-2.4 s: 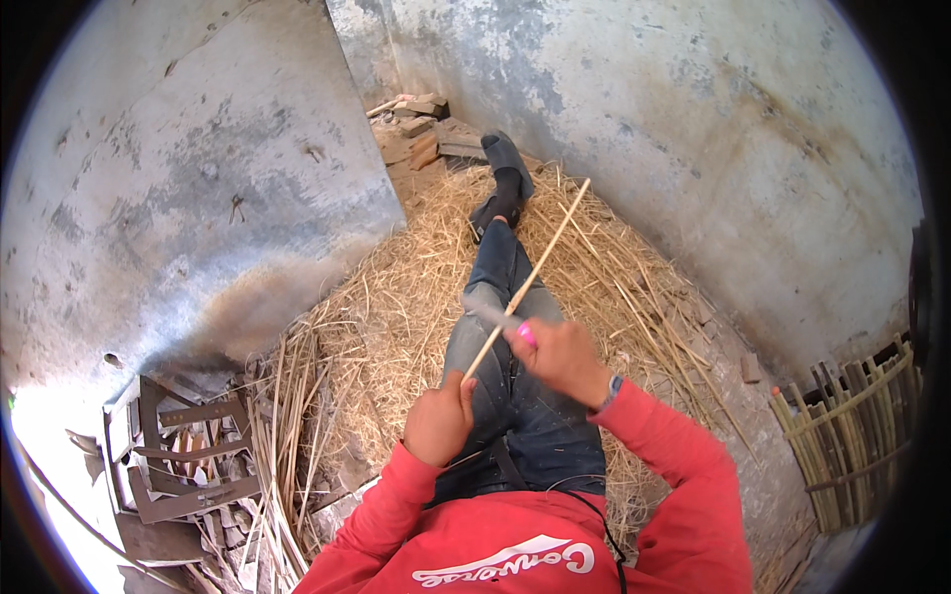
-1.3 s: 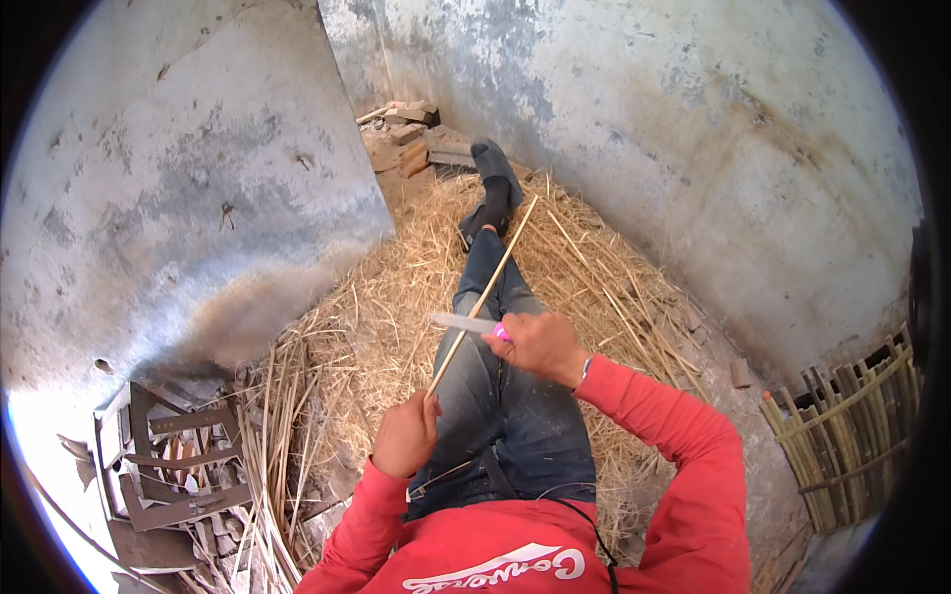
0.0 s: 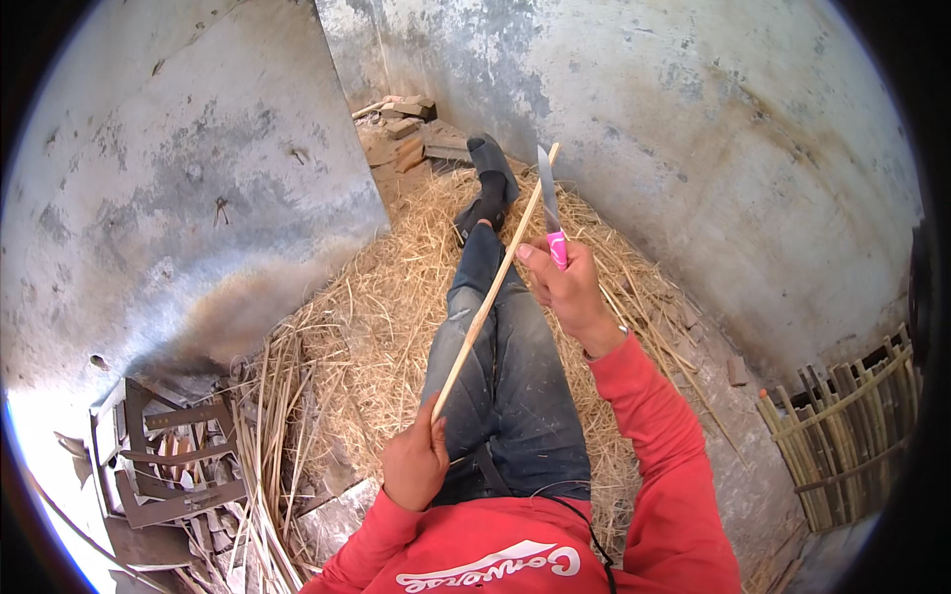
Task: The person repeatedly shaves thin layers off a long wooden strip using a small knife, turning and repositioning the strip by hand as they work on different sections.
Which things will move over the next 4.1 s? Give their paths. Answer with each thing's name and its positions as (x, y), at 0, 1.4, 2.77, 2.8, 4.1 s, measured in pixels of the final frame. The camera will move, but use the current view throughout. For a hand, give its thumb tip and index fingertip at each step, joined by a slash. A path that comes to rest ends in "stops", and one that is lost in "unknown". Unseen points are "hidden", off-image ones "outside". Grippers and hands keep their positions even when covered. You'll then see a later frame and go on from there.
long thin wooden strip: (483, 312) (467, 356) (460, 353) (453, 354) (445, 352)
small knife with pink handle: (551, 215) (529, 202) (491, 210) (472, 237) (498, 196)
left hand: (442, 422)/(435, 397) (450, 404)/(459, 366) (434, 414)/(463, 375) (432, 411)/(461, 372) (418, 395)/(436, 352)
right hand: (522, 252)/(518, 262) (523, 210)/(547, 231) (508, 223)/(518, 248) (493, 243)/(507, 265) (523, 200)/(533, 230)

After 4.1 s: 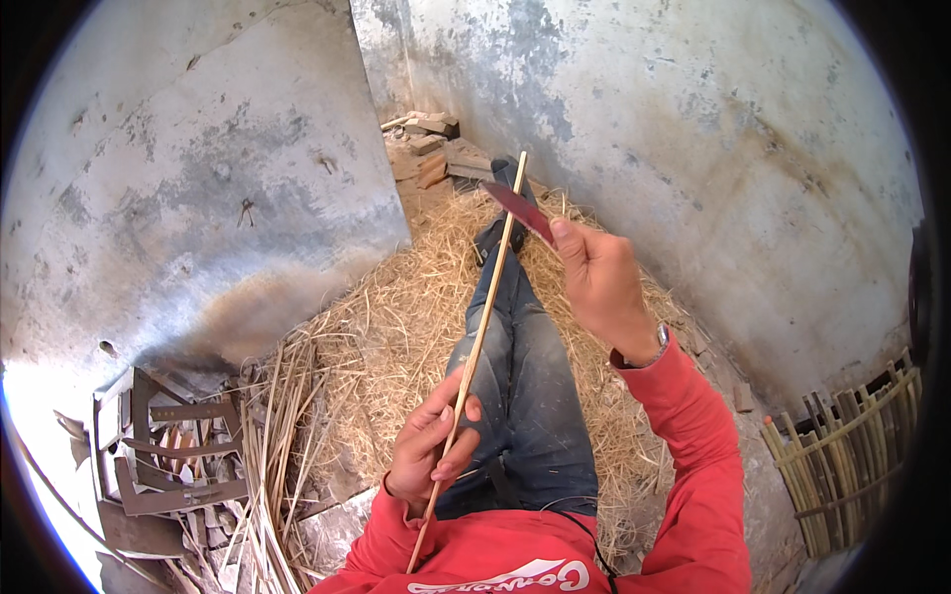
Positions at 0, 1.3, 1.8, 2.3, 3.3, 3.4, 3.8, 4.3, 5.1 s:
long thin wooden strip: (471, 364) (474, 369) (495, 365) (450, 366) (461, 390) (464, 391) (478, 396) (491, 394) (515, 376)
small knife with pink handle: (532, 218) (521, 229) (532, 219) (465, 372) (508, 288) (482, 360) (507, 311) (539, 246) (585, 195)
left hand: (443, 403)/(461, 363) (448, 411)/(468, 372) (477, 420)/(484, 380) (447, 385)/(447, 343) (449, 411)/(467, 373) (454, 410)/(473, 372) (456, 427)/(491, 391) (478, 416)/(480, 397) (490, 398)/(500, 381)
right hand: (556, 224)/(562, 253) (542, 239)/(542, 262) (509, 251)/(524, 255) (476, 376)/(503, 362) (517, 303)/(546, 320) (493, 371)/(528, 369) (596, 210)/(606, 250) (506, 286)/(529, 302) (553, 226)/(563, 252)

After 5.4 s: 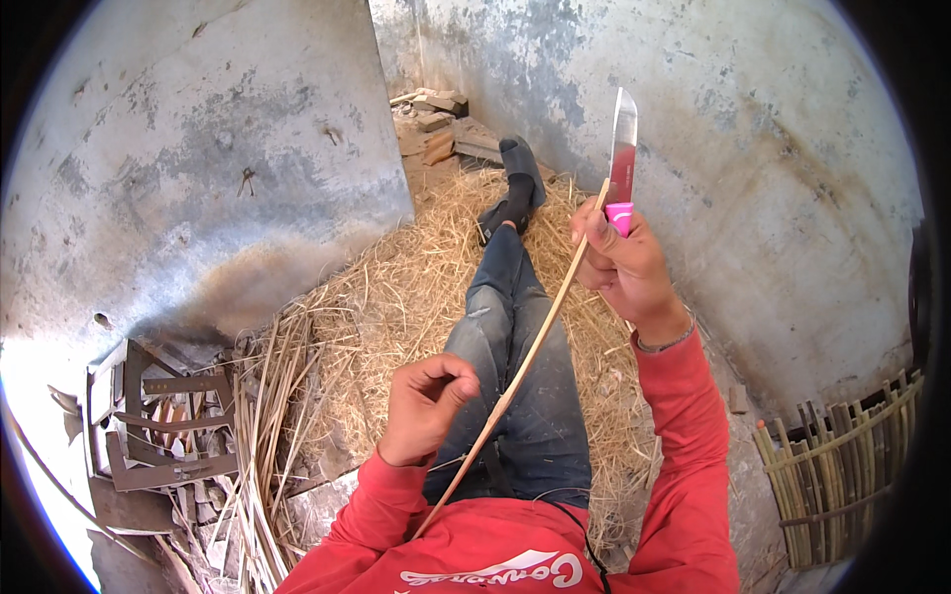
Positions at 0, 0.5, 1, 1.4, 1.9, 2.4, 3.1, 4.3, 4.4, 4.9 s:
long thin wooden strip: (528, 361) (527, 355) (544, 353) (525, 348) (509, 344) (501, 333) (490, 342) (482, 338) (475, 341) (551, 306)
small knife with pink handle: (621, 175) (619, 174) (649, 164) (601, 163) (519, 280) (465, 380) (518, 284) (481, 296) (454, 376) (607, 167)
left hand: (474, 383)/(476, 381) (503, 395)/(499, 384) (438, 368)/(440, 352) (468, 454)/(485, 436) (469, 452)/(478, 432) (466, 436)/(478, 417) (454, 431)/(479, 419) (452, 402)/(485, 392) (451, 395)/(483, 387) (470, 446)/(501, 432)
right hand: (594, 211)/(580, 241) (599, 200)/(580, 232) (629, 186)/(604, 217) (607, 181)/(589, 200) (539, 284)/(564, 323) (488, 376)/(518, 397) (532, 306)/(547, 346) (497, 313)/(519, 344) (465, 383)/(500, 393) (576, 200)/(577, 226)

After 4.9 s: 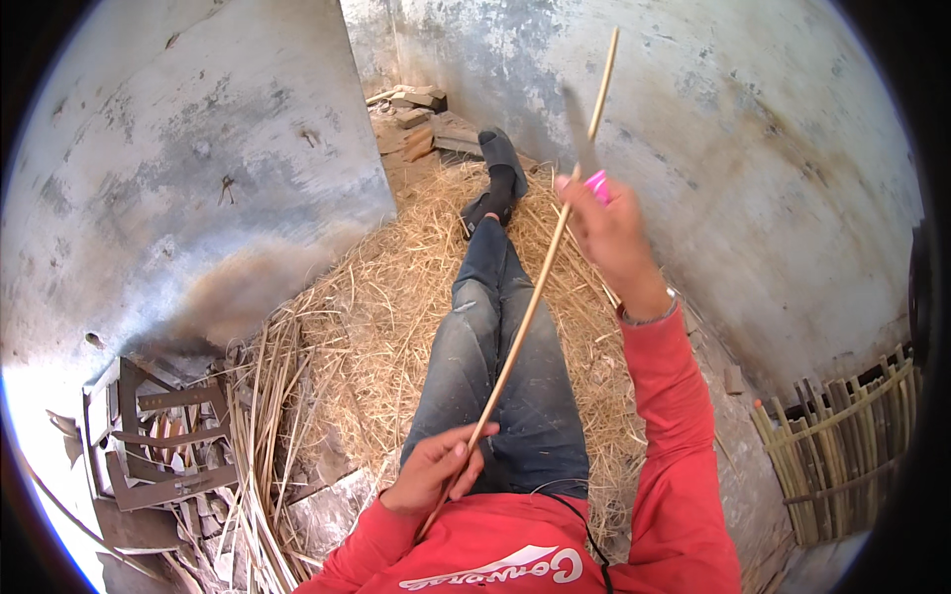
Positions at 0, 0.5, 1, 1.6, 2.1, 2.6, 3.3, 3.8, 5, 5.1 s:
long thin wooden strip: (535, 297) (522, 284) (512, 268) (503, 252) (508, 267) (504, 261) (510, 251) (484, 254) (459, 252) (461, 251)
small knife with pink handle: (585, 153) (542, 181) (513, 217) (547, 164) (518, 213) (500, 231) (558, 150) (519, 197) (436, 306) (429, 329)
left hand: (462, 444)/(493, 428) (458, 469)/(467, 441) (448, 439)/(456, 413) (430, 442)/(436, 415) (434, 434)/(441, 407) (432, 422)/(438, 398) (425, 420)/(434, 395) (433, 398)/(444, 374) (422, 386)/(433, 361) (422, 380)/(434, 356)
right hand: (555, 189)/(558, 215) (576, 189)/(594, 235) (540, 233)/(541, 254) (571, 185)/(577, 209) (558, 209)/(564, 232) (521, 241)/(530, 253) (578, 165)/(579, 193) (541, 214)/(550, 245) (473, 310)/(494, 323) (464, 317)/(483, 324)

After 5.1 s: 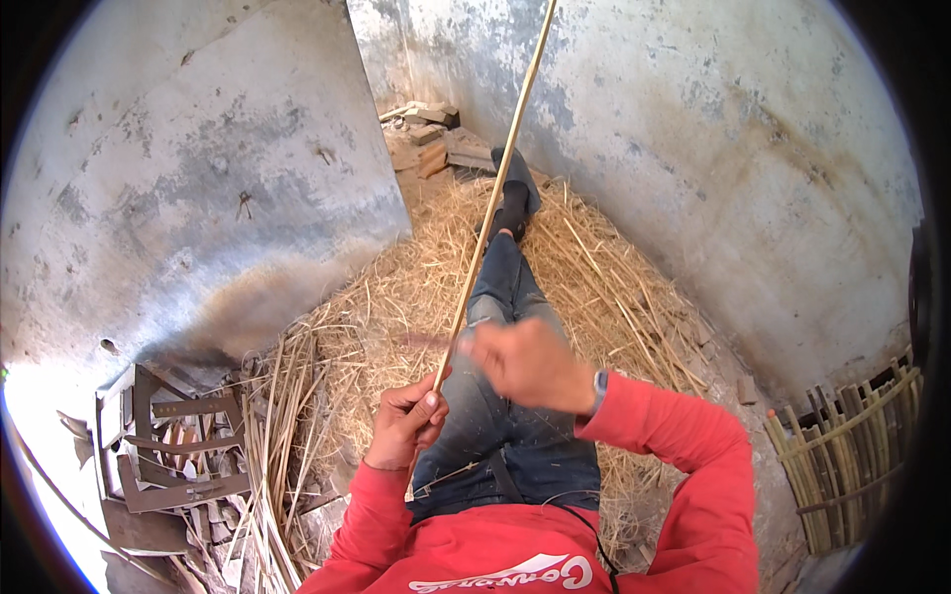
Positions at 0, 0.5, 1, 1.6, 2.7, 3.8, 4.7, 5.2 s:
long thin wooden strip: (474, 267) (347, 261) (243, 284) (446, 306) (518, 297) (537, 298) (504, 295) (518, 290)
small knife with pink handle: (443, 343) (507, 266) (441, 287) (626, 234) (528, 283) (635, 175) (597, 197) (609, 173)
left hand: (435, 392)/(448, 369) (357, 315)/(359, 284) (233, 295)/(235, 241) (336, 321)/(332, 302) (460, 396)/(468, 374) (426, 427)/(432, 414) (397, 411)/(398, 402) (421, 401)/(420, 389)
right hand: (476, 331)/(495, 338) (489, 307)/(496, 308) (403, 360)/(408, 335) (602, 291)/(620, 269) (536, 305)/(554, 321) (625, 203)/(632, 221) (618, 205)/(617, 242) (605, 205)/(605, 236)

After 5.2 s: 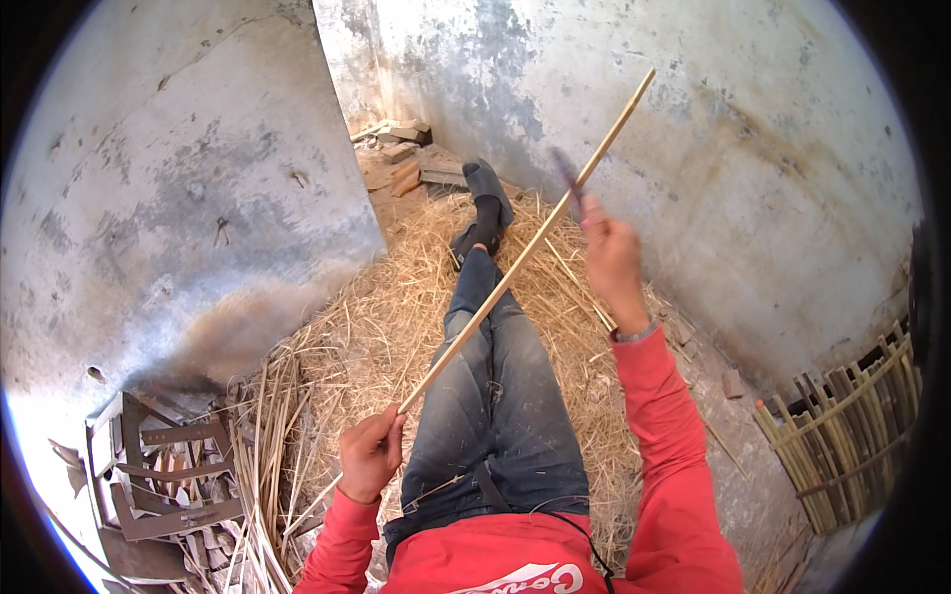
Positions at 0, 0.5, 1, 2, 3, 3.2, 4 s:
long thin wooden strip: (489, 304) (472, 302) (465, 296) (520, 293) (506, 302) (510, 279) (503, 277)
small knife with pink handle: (572, 184) (527, 225) (492, 257) (667, 171) (556, 239) (625, 201) (544, 229)
left hand: (401, 419)/(399, 407) (398, 411)/(395, 401) (399, 400)/(395, 390) (335, 409)/(319, 414) (354, 398)/(336, 407) (353, 397)/(335, 406) (376, 384)/(358, 396)
right hand: (569, 217)/(571, 246) (546, 246)/(556, 282) (507, 284)/(517, 316) (681, 178)/(655, 199) (575, 253)/(571, 279) (621, 228)/(611, 252) (563, 256)/(564, 279)

